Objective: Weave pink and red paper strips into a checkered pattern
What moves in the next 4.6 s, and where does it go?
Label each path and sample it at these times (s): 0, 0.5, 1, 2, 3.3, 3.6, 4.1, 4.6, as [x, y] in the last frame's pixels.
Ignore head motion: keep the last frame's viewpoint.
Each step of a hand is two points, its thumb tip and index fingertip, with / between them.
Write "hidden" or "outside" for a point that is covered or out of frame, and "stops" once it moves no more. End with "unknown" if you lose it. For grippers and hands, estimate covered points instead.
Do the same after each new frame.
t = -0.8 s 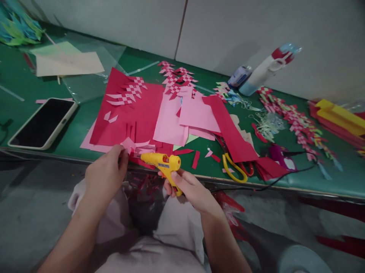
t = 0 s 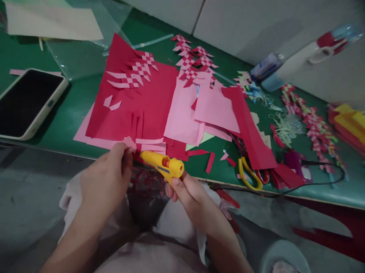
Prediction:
yellow hot glue gun: [165, 166] [164, 170] [158, 175] [158, 176] [177, 161] [164, 158] [161, 159] [159, 160]
left hand: [128, 153]/[124, 154] [128, 154]/[125, 157] [128, 155]/[126, 157] [127, 156]/[127, 156] [139, 160]/[135, 152] [144, 163]/[133, 154] [149, 167]/[132, 153] [148, 167]/[133, 153]
right hand: [173, 177]/[171, 192] [174, 182]/[170, 192] [166, 190]/[162, 182] [169, 189]/[162, 184] [185, 180]/[182, 164] [174, 172]/[174, 155] [169, 172]/[171, 155] [167, 175]/[168, 151]

